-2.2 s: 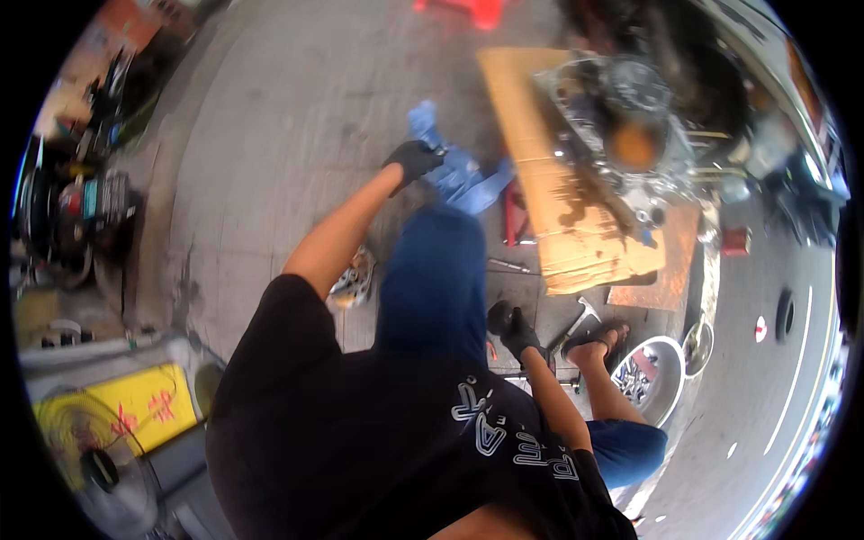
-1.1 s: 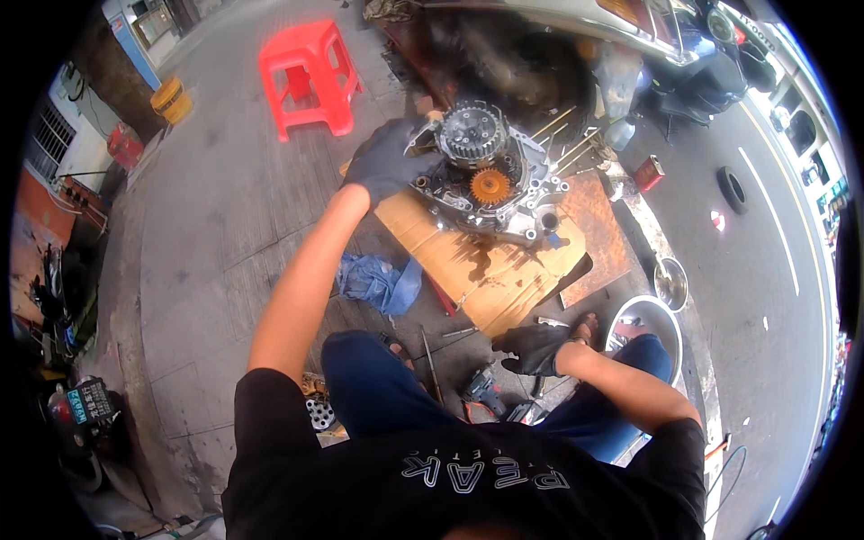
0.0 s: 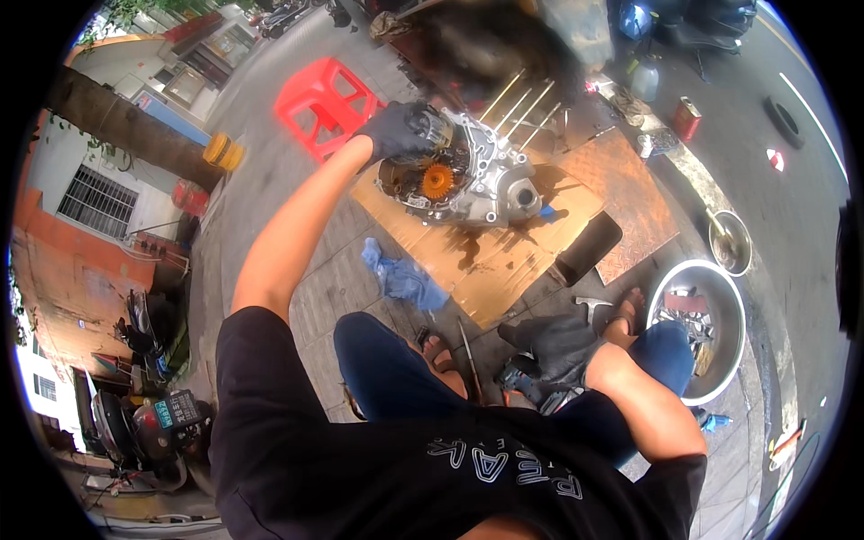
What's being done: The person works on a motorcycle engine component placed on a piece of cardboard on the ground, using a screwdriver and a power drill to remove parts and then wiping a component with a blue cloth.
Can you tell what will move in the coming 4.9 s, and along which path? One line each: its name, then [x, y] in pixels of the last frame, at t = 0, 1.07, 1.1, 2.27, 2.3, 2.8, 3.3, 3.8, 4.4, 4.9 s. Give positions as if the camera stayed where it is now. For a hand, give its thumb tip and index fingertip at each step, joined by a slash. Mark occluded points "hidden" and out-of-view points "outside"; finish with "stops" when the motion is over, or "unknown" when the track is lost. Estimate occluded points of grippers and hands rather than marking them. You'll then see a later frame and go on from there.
long wooden-handled screwdriver: [471, 360] [471, 360] [471, 360] [497, 381] [499, 378] [552, 232] [539, 185] [534, 170] stops
silver splined clutch hub: [425, 128] hidden hidden [413, 130] [419, 126] [415, 130] [415, 127] [414, 128] [411, 126] [407, 122]
right hand: [525, 364]/[517, 341] [531, 358]/[526, 339] [535, 363]/[530, 346] [485, 366]/[482, 358] [493, 361]/[487, 353] [579, 314]/[577, 308] [586, 221]/[575, 214] [583, 203]/[586, 203] [579, 194]/[577, 192] [579, 199]/[579, 199]

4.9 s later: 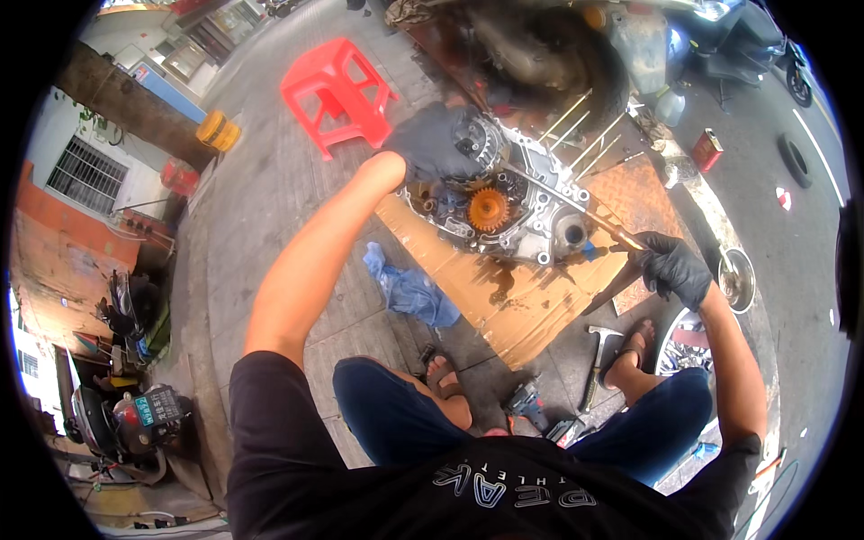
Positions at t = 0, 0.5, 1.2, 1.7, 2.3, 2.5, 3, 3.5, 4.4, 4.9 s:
long wooden-handled screwdriver: [589, 213] [590, 209] [627, 222] [613, 252] [619, 201] [631, 195] [621, 210] [604, 236] [629, 218] [616, 218]
silver splined clutch hub: [474, 143] [470, 131] [315, 360] [364, 410] [352, 412] [352, 412] [352, 412] [352, 412] [352, 412] hidden
brass-coloured clutch basket: hidden [471, 155] [471, 155] [471, 155] [471, 155] [471, 155] [470, 153] [485, 149] [300, 327] [365, 405]
left hand: [483, 171]/[474, 117] [465, 151]/[454, 99] [333, 362]/[319, 328] [370, 412]/[357, 402] [326, 313]/[325, 304] [384, 194]/[387, 180] [436, 141]/[430, 145] [444, 146]/[450, 155] [282, 309]/[292, 312] [352, 407]/[348, 403]
right hand: [637, 254]/[631, 249] [639, 248]/[634, 236] [694, 261]/[684, 257] [691, 286]/[688, 297] [665, 263]/[651, 253] [673, 264]/[661, 254] [658, 278]/[650, 272] [646, 296]/[646, 279] [687, 269]/[681, 264] [677, 279]/[669, 259]

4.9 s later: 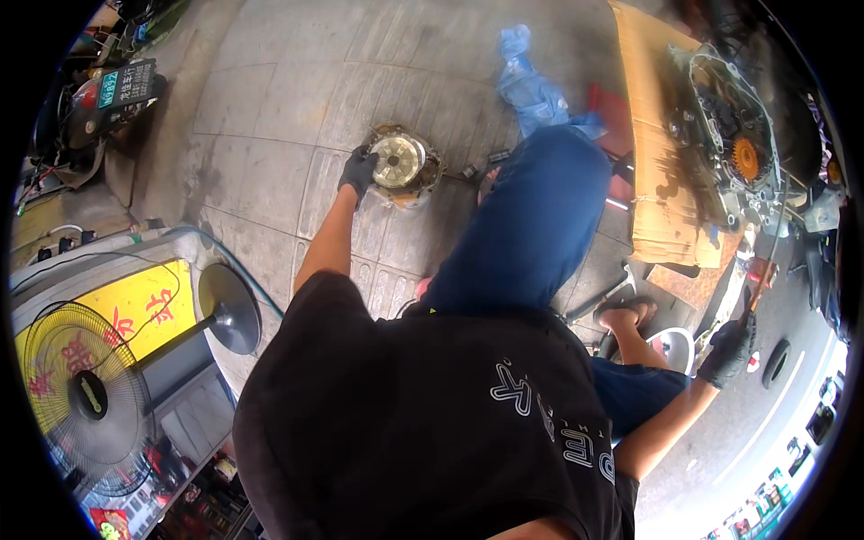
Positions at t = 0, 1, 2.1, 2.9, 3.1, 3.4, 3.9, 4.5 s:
long wooden-handled screwdriver: [771, 259] [773, 274] [775, 244] [805, 186] [808, 185] [801, 206] [780, 213] [785, 219]
left hand: [376, 152]/[371, 145] [509, 30]/[506, 18] [738, 32]/[740, 44] [734, 101]/[734, 94] [735, 105]/[732, 95] [731, 102]/[725, 94] [733, 107]/[734, 103] [738, 112]/[747, 116]
right hand: [738, 321]/[742, 305] [752, 326]/[749, 315] [765, 303]/[763, 289] [825, 220]/[816, 226] [826, 206]/[816, 215] [813, 240]/[803, 245] [787, 263]/[776, 254] [787, 259]/[776, 248]

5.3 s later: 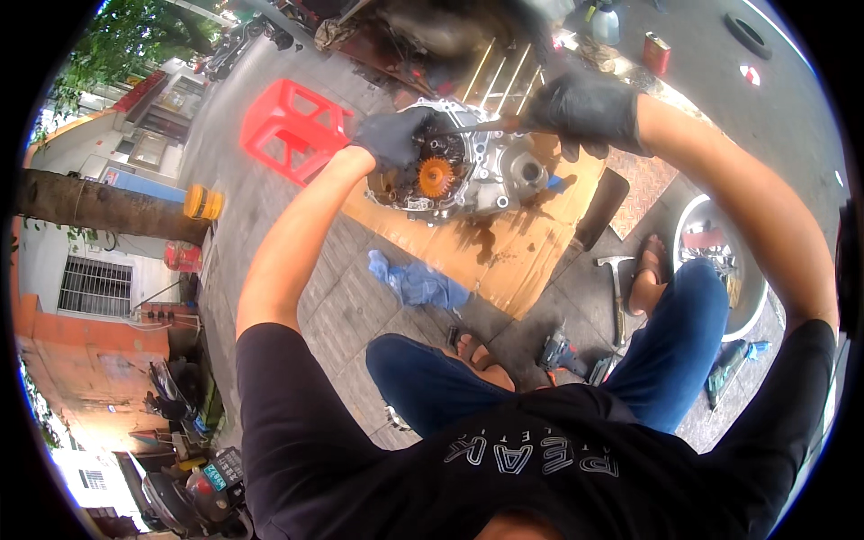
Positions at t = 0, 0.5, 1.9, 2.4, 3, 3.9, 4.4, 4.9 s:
long wooden-handled screwdriver: [489, 126] [484, 130] [379, 204] [373, 239] [406, 235] [422, 197] [432, 140] [403, 132]
left hand: [414, 144]/[428, 118] [414, 144]/[426, 117] [429, 166]/[437, 162] [414, 168]/[429, 167] [409, 140]/[418, 136] stops
right hand: [535, 126]/[526, 132] [537, 126]/[531, 135] [402, 214]/[403, 197] [371, 274]/[386, 239] [405, 301]/[412, 257] [453, 214]/[450, 197] [451, 136]/[438, 127] [412, 113]/[402, 114]

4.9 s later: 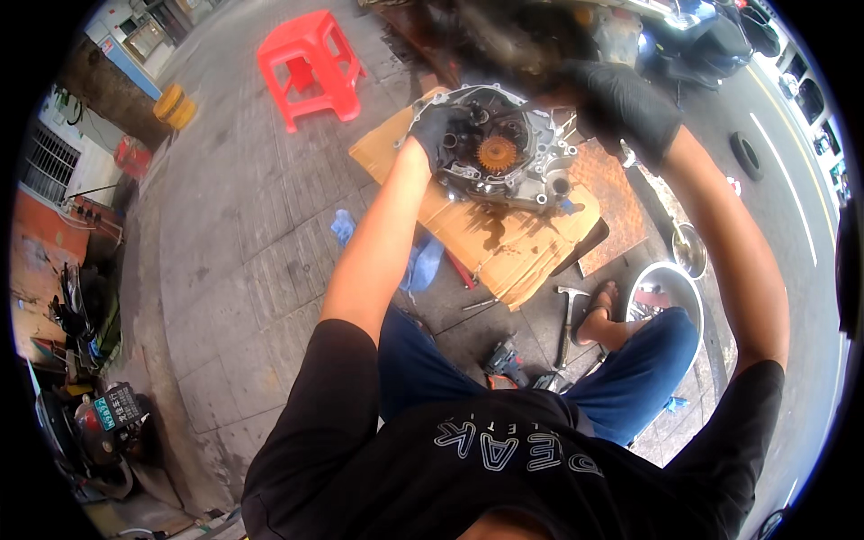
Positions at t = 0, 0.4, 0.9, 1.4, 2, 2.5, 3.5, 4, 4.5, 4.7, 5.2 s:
long wooden-handled screwdriver: [537, 100] [518, 73] [560, 110] [576, 135] [564, 143] [570, 148] [615, 164] [632, 164] [639, 182] [610, 173] [638, 176]
left hand: [469, 111]/[478, 111] [465, 112]/[473, 111] [468, 112]/[476, 113] [469, 113]/[473, 103] [469, 107]/[474, 118] [473, 93]/[492, 111] [324, 198]/[331, 197] [332, 362]/[333, 363] [340, 382]/[339, 381] [336, 378]/[334, 380] [271, 326]/[307, 302]
right hand: [562, 91]/[539, 86] [526, 31]/[519, 63] [604, 82]/[580, 97] [630, 131]/[602, 136] [624, 168]/[599, 157] [620, 170]/[593, 160] [640, 176]/[616, 169] [662, 196]/[644, 180] [655, 215]/[651, 201] [662, 206]/[639, 190] [680, 221]/[665, 198]

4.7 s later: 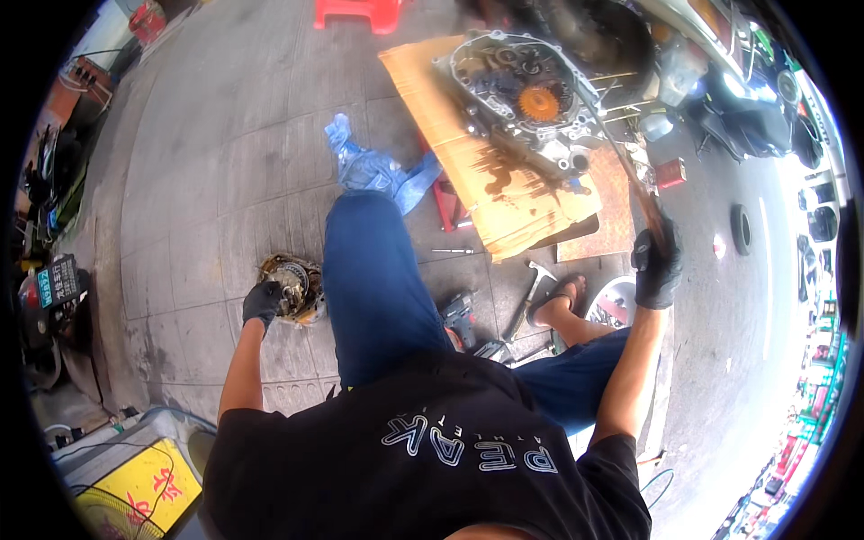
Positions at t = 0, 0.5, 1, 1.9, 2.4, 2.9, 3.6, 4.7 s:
long wooden-handled screwdriver: [632, 175] [655, 191] [681, 237] [494, 306] [519, 291] stops
blue cloth: [378, 170] [378, 170] [378, 170] [352, 122] [405, 178] [423, 251] [488, 254] [420, 274]
left hand: [279, 285]/[276, 286] [234, 206]/[279, 191] [319, 176]/[332, 173] [322, 103]/[341, 101] [376, 126]/[393, 127] [426, 261]/[429, 242] [508, 244]/[487, 234] [422, 240]/[419, 211]
right hand: [672, 225]/[654, 203] [681, 246]/[673, 221] [707, 302]/[692, 272] [509, 320]/[510, 328] [421, 234]/[432, 193] [429, 199]/[418, 206] [460, 269]/[454, 248] [424, 244]/[414, 242]

